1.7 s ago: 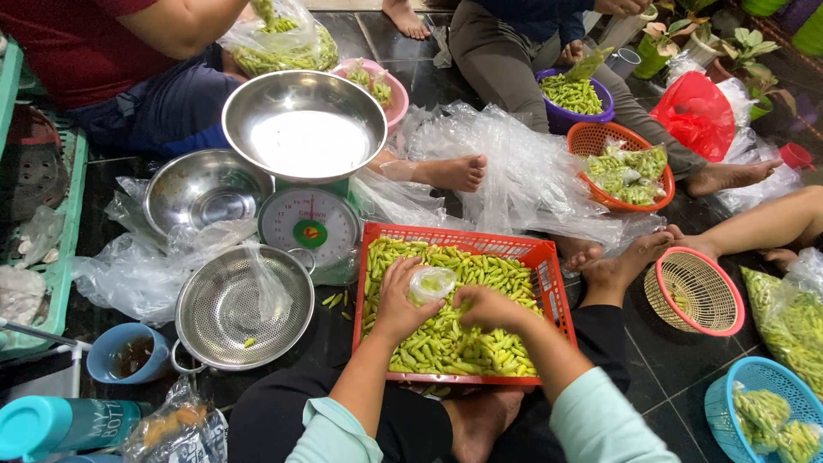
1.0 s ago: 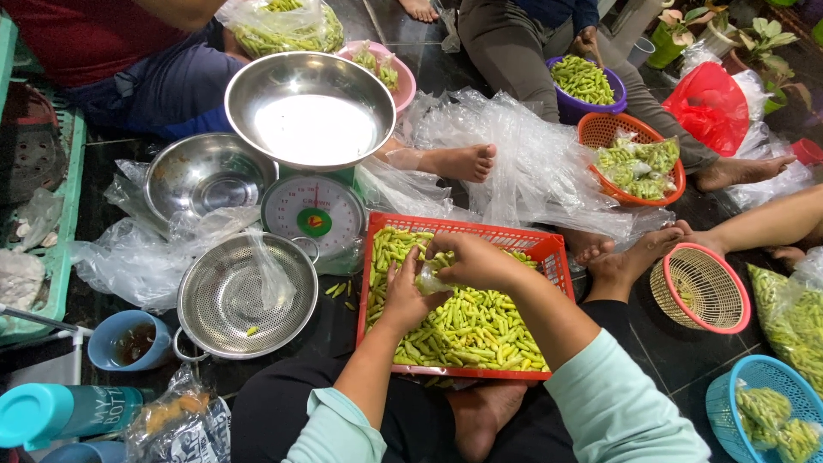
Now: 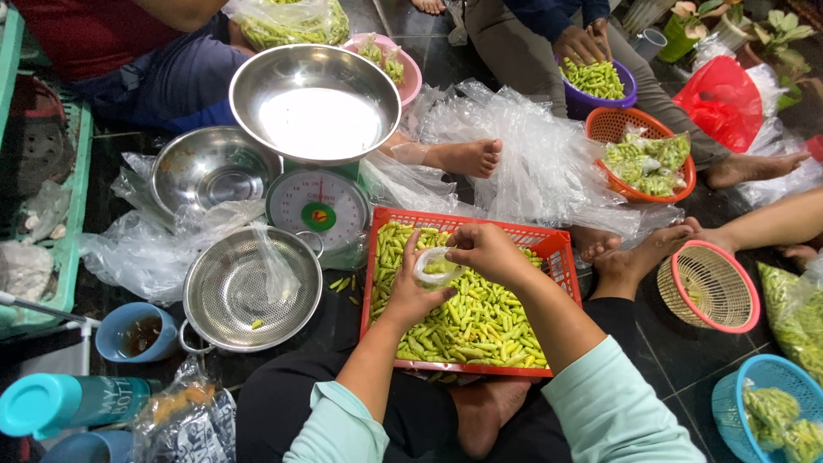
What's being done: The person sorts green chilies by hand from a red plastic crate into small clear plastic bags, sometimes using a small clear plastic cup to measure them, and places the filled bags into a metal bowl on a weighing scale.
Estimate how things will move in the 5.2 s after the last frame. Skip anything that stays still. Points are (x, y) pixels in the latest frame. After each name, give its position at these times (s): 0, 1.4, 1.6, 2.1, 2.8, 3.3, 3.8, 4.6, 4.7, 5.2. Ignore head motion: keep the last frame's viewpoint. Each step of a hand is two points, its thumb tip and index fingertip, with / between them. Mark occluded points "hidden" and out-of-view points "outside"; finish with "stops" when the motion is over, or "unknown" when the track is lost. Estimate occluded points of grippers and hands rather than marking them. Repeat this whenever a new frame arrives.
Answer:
small clear plastic bag of chilies: (436, 268) (448, 270) (441, 273) (436, 122) (368, 133) (368, 133) (368, 133) (358, 134) (356, 134) (358, 124)
small handful of green chilies: hidden hidden hidden hidden hidden hidden (430, 186) (386, 134) (385, 139) (382, 100)
left hand: (455, 291)/(415, 232) (459, 294)/(434, 245) (443, 299)/(417, 238) (415, 280)/(390, 234) (416, 278)/(395, 239) (404, 266)/(388, 242) stops
right hand: (452, 257)/(450, 246) (452, 289)/(449, 245) (454, 277)/(450, 256) (463, 85)/(457, 67) (443, 180)/(447, 171) (423, 279)/(422, 265) (425, 196)/(430, 192) (388, 146)/(381, 133) (387, 148)/(381, 138) (387, 109)/(379, 91)

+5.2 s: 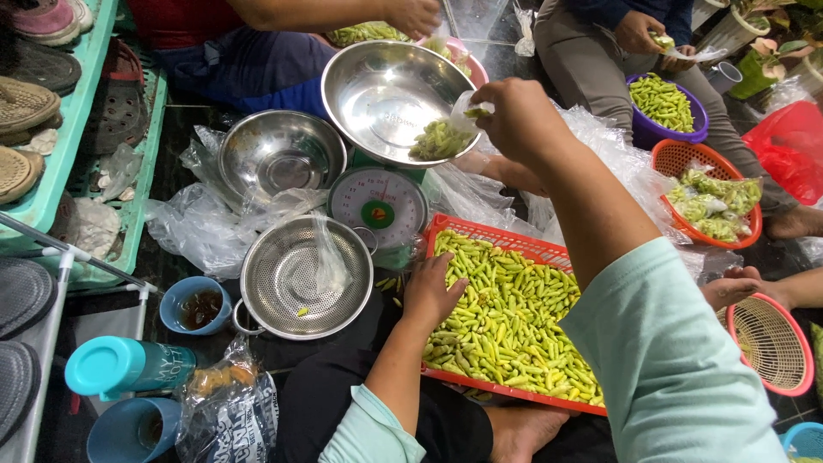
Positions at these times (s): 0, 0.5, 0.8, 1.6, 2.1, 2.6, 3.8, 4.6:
small clear plastic bag of chilies: (446, 134) (447, 137) (447, 137) (455, 123) (493, 387) (515, 457) (537, 394) (525, 428)
left hand: (462, 283)/(450, 256) (462, 283)/(450, 256) (462, 282)/(449, 256) (455, 274)/(445, 247) (511, 371)/(512, 339) (526, 423)/(521, 434) (535, 398)/(548, 391) (509, 399)/(513, 398)
right hand: (482, 123)/(475, 104) (507, 100)/(493, 85) (529, 102)/(512, 89) (498, 106)/(493, 89) (521, 357)/(506, 338) outside/(592, 459) outside (546, 437)/(559, 418)

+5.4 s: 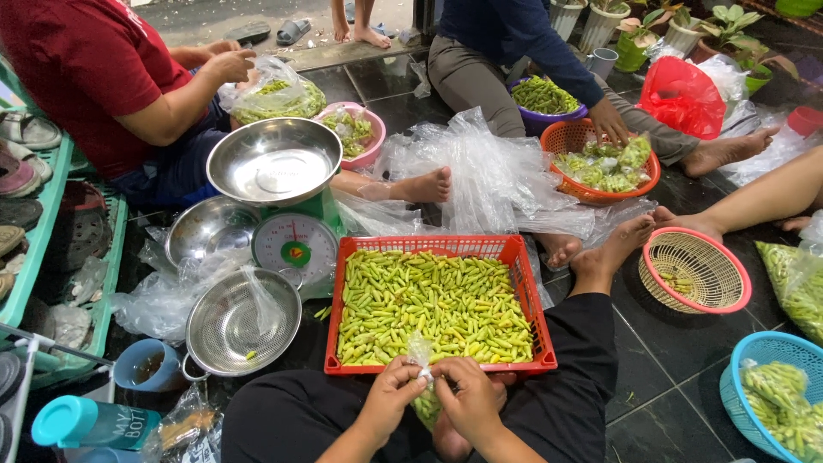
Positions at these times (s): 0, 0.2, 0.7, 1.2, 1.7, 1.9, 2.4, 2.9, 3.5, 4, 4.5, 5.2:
small clear plastic bag of chilies: (424, 391) (424, 390) (430, 407) (472, 375) (605, 143) (574, 139) hidden hidden hidden hidden hidden hidden
small clear plastic bag of chilies: hidden hidden hidden hidden hidden hidden (425, 263) (401, 315) (430, 295) (424, 291) (387, 315) (385, 316)
left hand: (426, 385)/(431, 382) (425, 384)/(430, 377) (430, 383)/(446, 373) (475, 362)/(482, 352) (434, 331)/(439, 321) (439, 336)/(445, 329) (413, 307)/(403, 288) (434, 333)/(443, 336) (416, 323)/(424, 319) (413, 322)/(413, 314) (427, 332)/(428, 329) (383, 324)/(374, 285)
right hand: (437, 385)/(433, 375) (431, 384)/(431, 377) (438, 394)/(439, 388) (508, 346)/(508, 346) (614, 157)/(615, 154) (525, 200)/(533, 174) (421, 302)/(426, 300) (464, 337)/(458, 330) (436, 342)/(435, 333) (442, 327)/(444, 311) (433, 340)/(424, 322) (418, 292)/(412, 284)

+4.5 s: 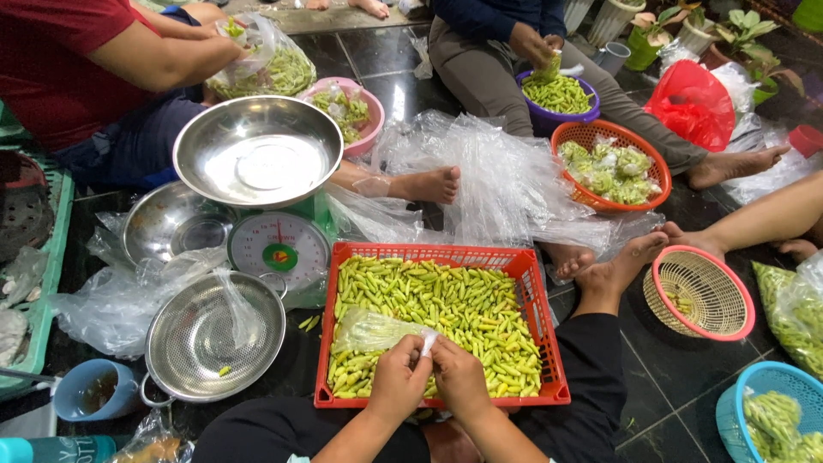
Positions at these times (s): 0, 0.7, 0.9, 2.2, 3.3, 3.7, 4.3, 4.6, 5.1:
small clear plastic bag of chilies: (382, 333) (380, 334) (319, 318) (406, 309) (400, 304) (406, 305) (404, 309) (402, 310) (402, 303)
left hand: (428, 357)/(429, 352) (376, 343)/(369, 300) (340, 318)/(295, 281) (423, 320)/(398, 274) (416, 328)/(383, 271) (419, 328)/(389, 271) (419, 327)/(392, 273) (419, 327)/(387, 270) (417, 327)/(379, 268)
right hand: (431, 361)/(422, 341) (418, 307)/(411, 298) (353, 302)/(361, 268) (412, 306)/(402, 286) (415, 382)/(424, 333) (441, 356)/(438, 332) (411, 316)/(398, 292) (413, 300)/(398, 294) (407, 356)/(431, 308)

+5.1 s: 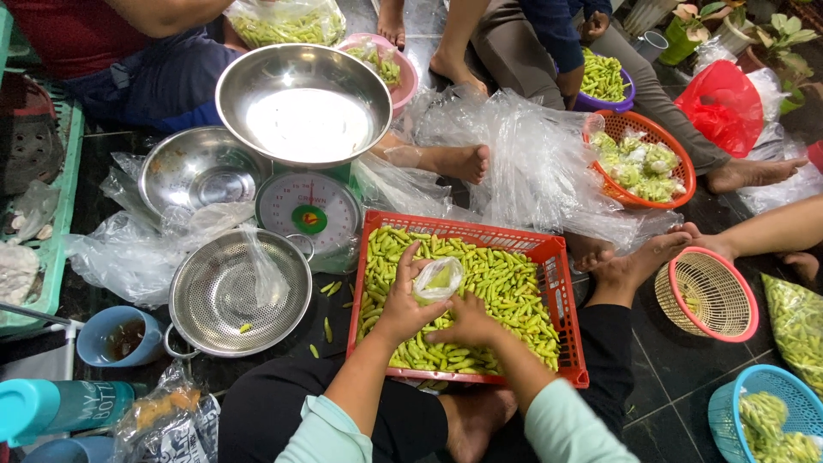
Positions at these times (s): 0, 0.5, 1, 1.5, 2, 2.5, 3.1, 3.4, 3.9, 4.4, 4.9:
small clear plastic bag of chilies: (437, 280) (436, 277) (439, 285) (436, 282) (439, 276) (447, 271) (456, 273) (449, 274) (455, 281) (442, 212) (365, 120)
left hand: (452, 305)/(416, 242) (450, 305)/(414, 241) (454, 307)/(424, 245) (450, 304)/(415, 243) (451, 303)/(412, 238) (432, 309)/(424, 260) (435, 298)/(435, 265) (430, 290)/(434, 266) (422, 280)/(431, 269) (400, 269)/(398, 253) (410, 271)/(398, 250)
right hand: (428, 332)/(451, 287) (468, 306)/(458, 285) (461, 283)/(443, 268) (454, 280)/(443, 271) (459, 262)/(457, 257) (465, 266)/(464, 259) (495, 279)/(489, 263) (462, 276)/(458, 257) (474, 269)/(469, 255) (452, 157)/(452, 151) (411, 109)/(420, 102)

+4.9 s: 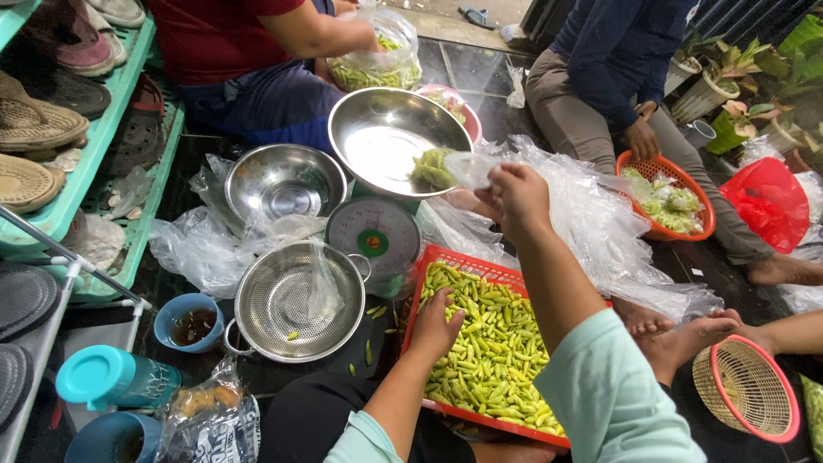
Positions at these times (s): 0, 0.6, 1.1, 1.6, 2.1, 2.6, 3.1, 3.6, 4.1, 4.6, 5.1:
small clear plastic bag of chilies: (447, 170) (450, 174) (450, 174) (450, 174) (450, 174) (450, 174) (450, 174) (450, 174) (450, 174) (487, 183) (508, 359)
left hand: (462, 314)/(450, 292) (469, 330)/(461, 309) (475, 364)/(471, 341) (478, 365)/(472, 342) (477, 365)/(473, 342) (478, 365)/(473, 342) (477, 366)/(473, 343) (478, 366)/(473, 343) (480, 358)/(478, 334) (464, 305)/(453, 286) (517, 362)/(522, 361)
right hand: (494, 167)/(501, 161) (497, 353)/(509, 345) (500, 355)/(507, 347) (501, 355)/(508, 347) (502, 355)/(509, 347) (501, 355)/(509, 348) (502, 355)/(509, 348) (503, 354)/(510, 348) (478, 215)/(512, 174) (553, 144)/(553, 131) (598, 325)/(590, 311)

